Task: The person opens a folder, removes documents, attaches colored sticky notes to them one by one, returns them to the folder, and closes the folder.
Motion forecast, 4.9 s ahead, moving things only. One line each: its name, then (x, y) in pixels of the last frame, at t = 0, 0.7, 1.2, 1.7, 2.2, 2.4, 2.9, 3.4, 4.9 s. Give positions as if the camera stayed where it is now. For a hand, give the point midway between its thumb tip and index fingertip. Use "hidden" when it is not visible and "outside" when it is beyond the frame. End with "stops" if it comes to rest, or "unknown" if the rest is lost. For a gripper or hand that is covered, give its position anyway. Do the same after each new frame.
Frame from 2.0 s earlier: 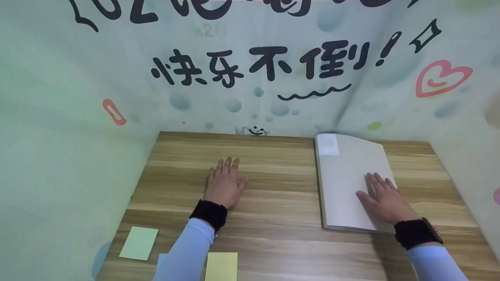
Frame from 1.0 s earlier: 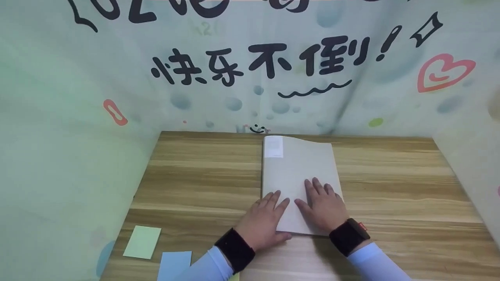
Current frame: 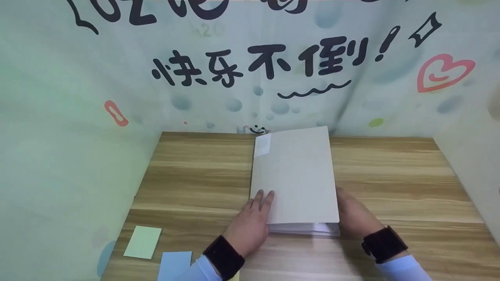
beige clip folder: (295, 181) (274, 170) (249, 176) (243, 177) (243, 179) (244, 179) stops
left hand: (267, 201) (255, 182) (200, 159) (232, 187) (264, 203) stops
right hand: (324, 188) (310, 209) (311, 209) (311, 209) (309, 207) (297, 202) (266, 193) (263, 190) (325, 177)

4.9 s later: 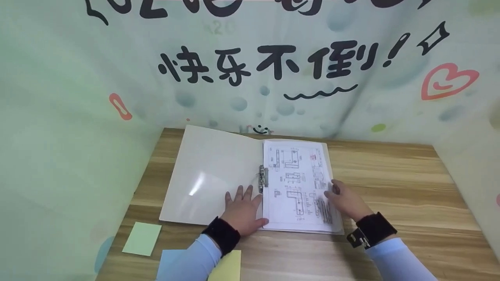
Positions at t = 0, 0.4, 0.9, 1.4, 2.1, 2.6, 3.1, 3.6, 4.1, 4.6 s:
beige clip folder: (250, 180) (251, 180) (251, 179) (253, 180) (252, 180) (254, 179) (255, 179) (259, 175) stops
stack of technical drawings: (297, 186) (299, 186) (303, 186) (308, 188) (306, 187) (306, 186) (310, 189) stops
right hand: (328, 180) (334, 176) (333, 176) (330, 177) (334, 175) (334, 171) (332, 188) stops

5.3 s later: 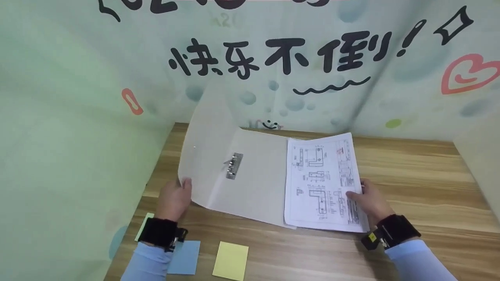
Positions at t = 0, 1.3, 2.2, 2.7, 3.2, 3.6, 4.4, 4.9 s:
beige clip folder: (234, 164) (177, 155) (204, 159) stops
stack of technical drawings: (323, 183) (320, 186) (319, 190) (324, 204) (330, 207) (329, 205) (325, 204) (325, 204)
left hand: (186, 176) (129, 177) (214, 190) (290, 203) (295, 210) (295, 208) (249, 224) (232, 247)
right hand: (349, 182) (344, 185) (343, 187) (350, 200) (354, 202) (356, 200) (351, 206) (350, 205)

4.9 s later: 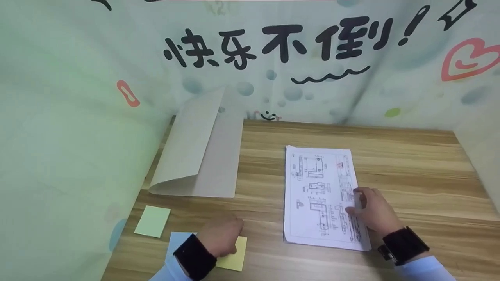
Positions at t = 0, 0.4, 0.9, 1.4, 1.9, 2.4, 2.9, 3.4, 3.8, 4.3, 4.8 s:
yellow sticky note pad: (233, 254) (234, 250) (255, 231) (286, 224) (306, 213) (306, 209) (304, 213) (303, 220) (302, 223) (299, 223) (287, 221)
single yellow sticky note: hidden hidden hidden hidden hidden hidden (304, 208) (304, 206) (306, 205) (308, 203) (317, 190)
left hand: (233, 238) (235, 237) (256, 219) (286, 206) (295, 198) (294, 198) (295, 200) (294, 209) (293, 210) (290, 212) (279, 207)
right hand: (349, 195) (351, 192) (341, 192) (292, 224) (300, 219) (302, 218) (306, 211) (310, 201) (311, 199) (313, 197) (322, 185)

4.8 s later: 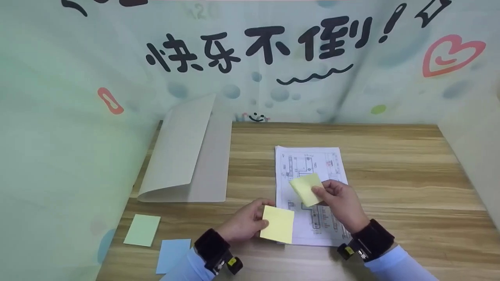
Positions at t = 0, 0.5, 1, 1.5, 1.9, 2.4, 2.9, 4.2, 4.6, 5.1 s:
yellow sticky note pad: (277, 224) (248, 233) (254, 240) stops
single yellow sticky note: (307, 190) (317, 184) (316, 178) (295, 173) (291, 179) (289, 183) (289, 187) (296, 184) stops
left hand: (270, 209) (246, 215) (272, 203) (284, 204) (284, 204) (284, 184) (283, 176) (278, 180) (230, 198) (193, 234)
right hand: (312, 185) (323, 178) (319, 174) (301, 170) (296, 178) (290, 178) (288, 174) (309, 180) stops

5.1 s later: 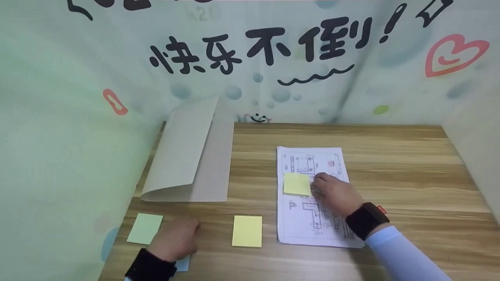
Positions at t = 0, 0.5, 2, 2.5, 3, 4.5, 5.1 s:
blue sticky note pad: (183, 263) (181, 256) (283, 224) (288, 214) (287, 216) (291, 223) (288, 220)
single blue sticky note: hidden hidden hidden hidden (290, 208) (300, 206) (306, 198)
left hand: (194, 233) (184, 239) (284, 197) (280, 195) (279, 193) (286, 206) (279, 206)
right hand: (311, 183) (312, 182) (280, 220) (288, 215) (289, 213) (295, 204) (310, 193)

